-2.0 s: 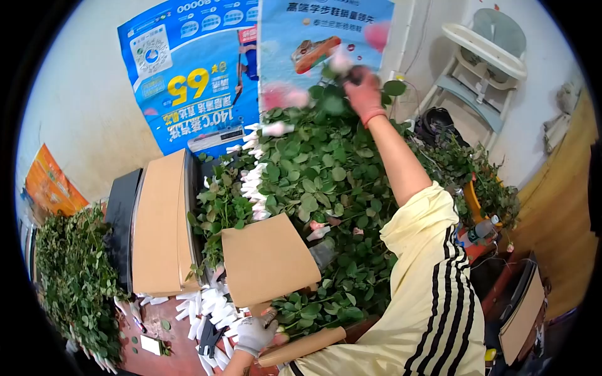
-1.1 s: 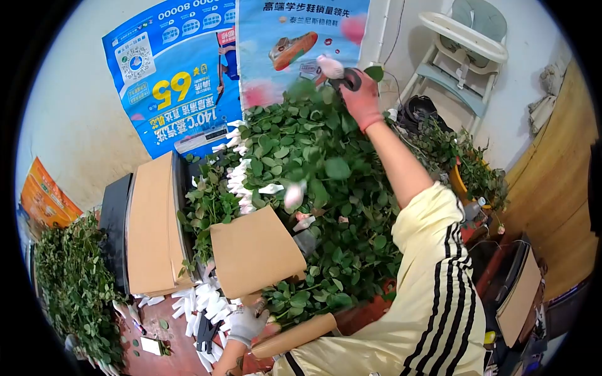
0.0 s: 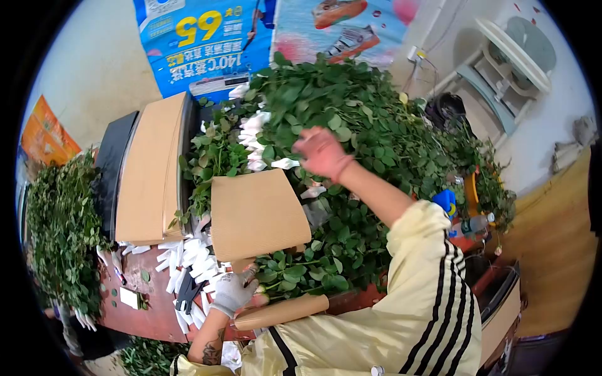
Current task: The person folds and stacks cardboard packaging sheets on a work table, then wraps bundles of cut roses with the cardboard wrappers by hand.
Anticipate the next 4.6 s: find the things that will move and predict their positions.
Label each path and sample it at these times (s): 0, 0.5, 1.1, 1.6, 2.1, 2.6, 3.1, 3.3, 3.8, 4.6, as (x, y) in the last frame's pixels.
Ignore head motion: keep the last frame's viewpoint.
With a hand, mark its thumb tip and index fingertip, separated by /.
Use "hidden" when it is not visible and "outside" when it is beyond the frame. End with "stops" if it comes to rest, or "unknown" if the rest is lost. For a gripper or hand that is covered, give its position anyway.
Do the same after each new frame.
pink rose with leafy stem: (305, 164) (312, 175) (343, 243) (289, 291) (320, 270) (417, 221) (266, 258) (265, 259) (265, 263) hidden
white foam net bud sleeve: (285, 164) (298, 176) (259, 302) (230, 315) hidden hidden hidden hidden hidden hidden
left hand: (256, 283)/(254, 271) (254, 284)/(251, 267) (257, 298)/(250, 273) (231, 320)/(227, 316) (254, 304)/(229, 260) (237, 292)/(234, 267) (264, 299)/(257, 276) (264, 299)/(258, 278) (263, 299)/(259, 279) (228, 306)/(165, 257)
right hand: (305, 154)/(306, 146) (308, 172)/(304, 170) (342, 262)/(327, 252) (298, 292)/(284, 288) (327, 261)/(304, 252) (433, 223)/(443, 190) (275, 264)/(262, 258) (269, 263)/(262, 253) (266, 264)/(262, 246) (362, 203)/(334, 188)

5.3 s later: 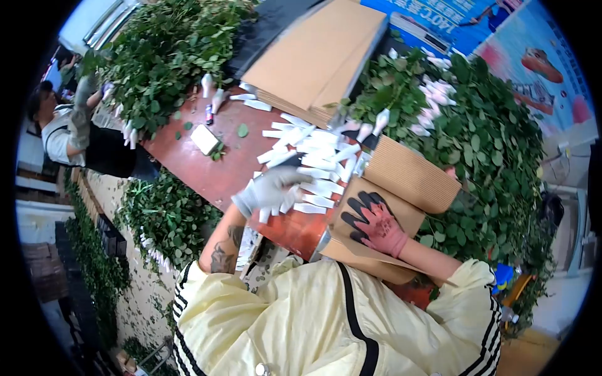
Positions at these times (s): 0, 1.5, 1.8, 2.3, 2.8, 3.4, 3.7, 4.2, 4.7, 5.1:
brown cardboard divider sheet: (376, 216) (376, 206) (378, 210) (364, 207) (364, 207) (364, 207) hidden hidden hidden hidden
curled corrugated cardboard wrapper: (404, 188) (400, 195) (394, 198) (389, 205) (319, 240) (303, 230) hidden hidden hidden hidden
left hand: (304, 198)/(309, 182) (356, 253)/(355, 244) (353, 254)/(358, 242) (224, 280)/(239, 287) (228, 311)/(232, 311) (233, 319)/(237, 319) (252, 330)/(253, 327) (247, 333)/(249, 330) (223, 363)/(220, 360) (203, 365)/(207, 362)
right hand: (362, 241)/(352, 222) (370, 242)/(367, 211) (380, 269)/(382, 241) (384, 261)/(393, 244) (317, 266)/(306, 209) (241, 277)/(244, 266) (246, 265)/(253, 258) (198, 243)/(199, 241) (185, 329)/(189, 324) (169, 324)/(169, 318)

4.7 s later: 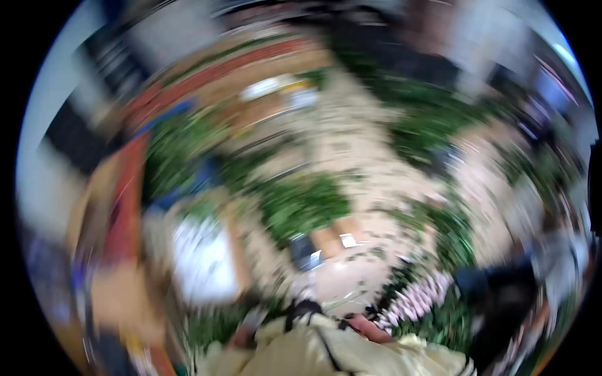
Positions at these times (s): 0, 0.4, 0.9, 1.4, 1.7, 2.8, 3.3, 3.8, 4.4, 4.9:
tan basket of white foam sleeves: (205, 254) (205, 254) (205, 254) (205, 254) (191, 266) (180, 262) stops
stack of flat cardboard sheets: (72, 251) (72, 251) (72, 251) (72, 251) (72, 251) (72, 251) (72, 251) (72, 240) (62, 227) (72, 236)
left hand: (265, 314)/(269, 306) (271, 288)/(271, 285) (270, 332)/(265, 331) (207, 318)/(207, 312) (150, 271)/(151, 268) (121, 231)/(112, 230) (82, 252)/(78, 255) (67, 265)/(70, 265) (58, 250)/(60, 253) (68, 260)/(74, 273)
right hand: (341, 320)/(342, 318) (351, 282)/(353, 276) (352, 260)/(356, 260) (279, 267)/(281, 265) (170, 212)/(172, 210) (95, 193)/(95, 198) (87, 181)/(91, 175) (74, 221)/(75, 226) (63, 202)/(63, 207) (81, 206)/(80, 210)

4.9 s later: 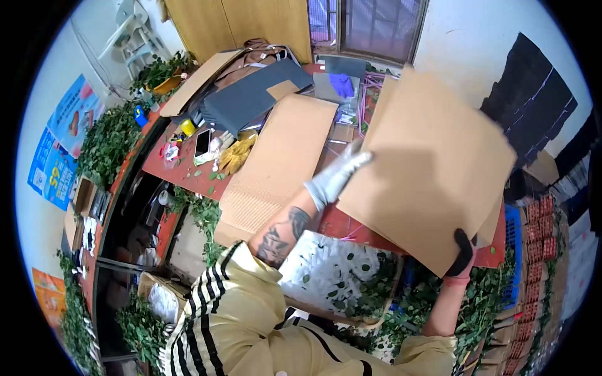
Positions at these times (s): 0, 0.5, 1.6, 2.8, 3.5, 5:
stack of flat cardboard sheets: (425, 169) (373, 180) (162, 272) (83, 261) (69, 271) (94, 279)
left hand: (370, 155)/(359, 141) (344, 183)/(340, 156) (143, 296)/(149, 290) (80, 277)/(84, 278) (71, 285)/(72, 289) (101, 303)/(105, 302)
right hand: (460, 232)/(460, 211) (441, 223)/(433, 216) (166, 261)/(177, 260) (85, 244)/(84, 240) (60, 263)/(55, 264) (82, 264)/(85, 266)

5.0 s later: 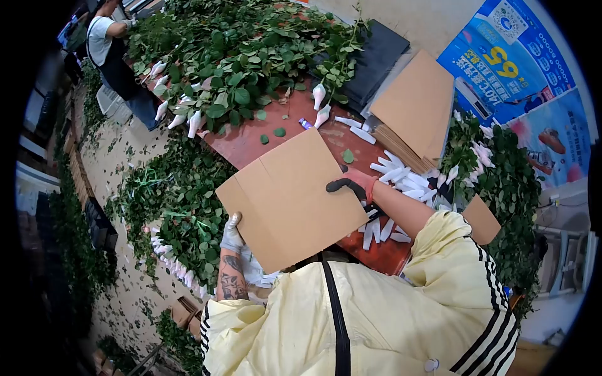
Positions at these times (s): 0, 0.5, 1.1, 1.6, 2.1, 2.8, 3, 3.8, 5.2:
stack of flat cardboard sheets: (292, 199) (285, 196) (300, 181) (314, 152) (324, 154) (268, 154) (255, 155) (268, 187) (267, 211)
smaller stack of cardboard sheets: hidden hidden hidden hidden hidden (358, 166) (359, 165) (315, 145) (328, 158)
left hand: (236, 214)/(245, 205) (235, 198)/(235, 185) (262, 180)/(254, 162) (280, 151)/(263, 127) (280, 160)/(271, 125) (229, 152)/(244, 141) (216, 157)/(227, 150) (231, 199)/(236, 188) (223, 210)/(231, 192)
right hand: (330, 187)/(324, 184) (327, 184)/(332, 171) (348, 162)/(351, 153) (360, 161)/(391, 145) (387, 180)/(398, 153) (383, 178)/(377, 168) (384, 165)/(382, 156) (342, 141)/(359, 124) (365, 161)/(361, 147)

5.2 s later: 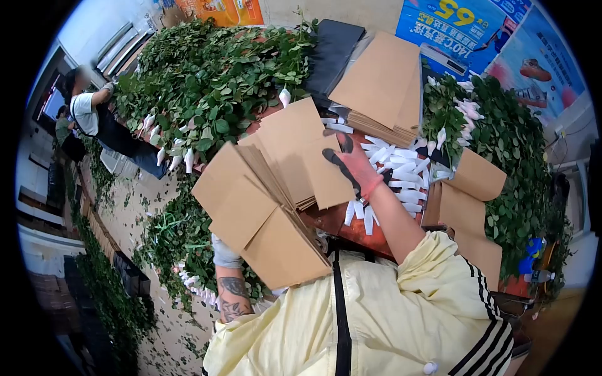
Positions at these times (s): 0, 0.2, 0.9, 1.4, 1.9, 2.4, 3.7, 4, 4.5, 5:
stack of flat cardboard sheets: (259, 216) (274, 225) (251, 223) (284, 216) (293, 216) (296, 217) (271, 212) (269, 224) (288, 219) (290, 201)
smaller stack of cardboard sheets: (296, 155) (295, 152) (316, 144) stops
left hand: (220, 222)/(225, 207) (236, 222)/(246, 211) (230, 228)/(226, 210) (261, 237)/(263, 211) (273, 226)/(271, 205) (275, 230)/(276, 209) (252, 238)/(266, 207) (229, 229)/(248, 202) (246, 220)/(266, 199) (291, 213)/(293, 183)
right hand: (326, 147)/(322, 136) (326, 138)/(339, 114) (295, 158)/(313, 115) (314, 219)/(316, 180) (311, 215)/(314, 186) (321, 218)/(320, 195) (279, 237)/(292, 183) (304, 210)/(314, 170) (302, 222)/(315, 186) (306, 213)/(319, 176)

